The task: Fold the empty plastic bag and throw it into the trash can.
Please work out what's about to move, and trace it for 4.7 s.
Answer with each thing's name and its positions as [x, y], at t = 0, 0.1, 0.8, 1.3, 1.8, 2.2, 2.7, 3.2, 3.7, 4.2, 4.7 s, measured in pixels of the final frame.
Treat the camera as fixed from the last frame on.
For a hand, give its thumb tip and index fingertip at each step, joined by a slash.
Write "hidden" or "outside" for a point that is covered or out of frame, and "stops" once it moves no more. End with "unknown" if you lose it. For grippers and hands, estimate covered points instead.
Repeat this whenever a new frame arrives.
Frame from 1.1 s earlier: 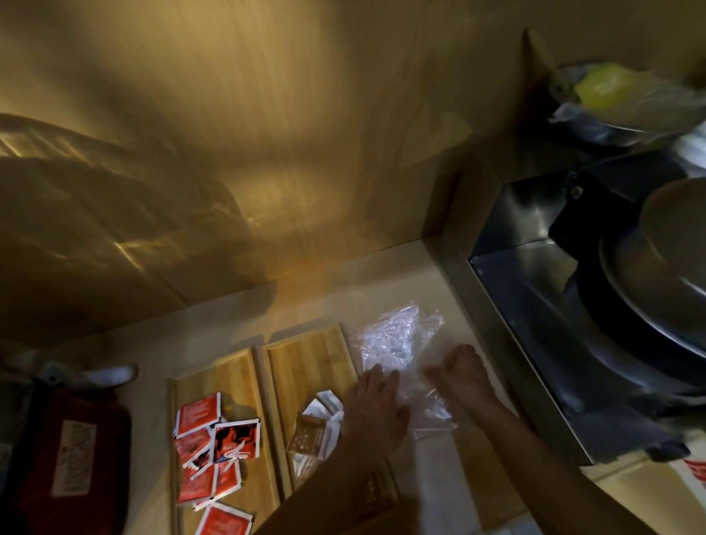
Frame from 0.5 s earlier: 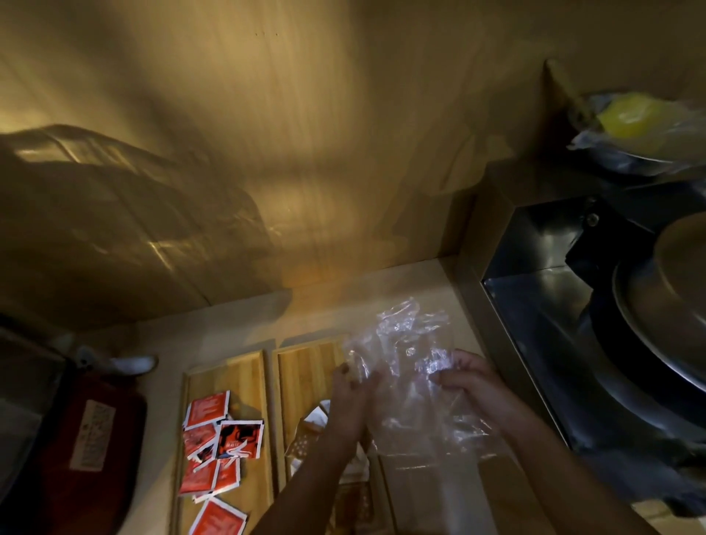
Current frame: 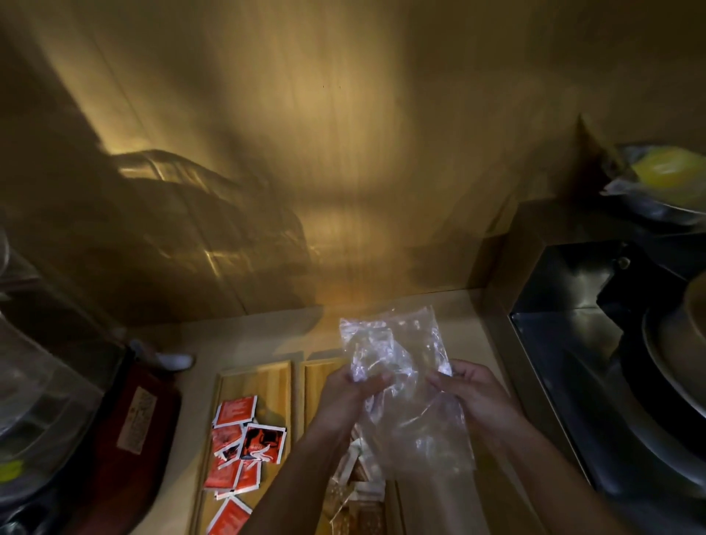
clear plastic zip bag: [406, 392] [405, 394] [382, 418] [376, 415] [373, 438] [366, 445] [332, 422] [269, 462] outside outside outside
left hand: [392, 374]/[391, 377] [392, 369]/[393, 371] [355, 359]/[361, 362] [348, 404]/[350, 405] [312, 422]/[317, 432] [340, 457]/[348, 434] [317, 442]/[317, 420] [242, 494]/[245, 478] outside outside outside
right hand: [427, 373]/[422, 380] [424, 381]/[419, 381] [397, 404]/[398, 400] [388, 425]/[384, 399] [413, 427]/[408, 430] [411, 423]/[396, 436] [347, 438]/[356, 399] [297, 463]/[298, 443] outside outside outside

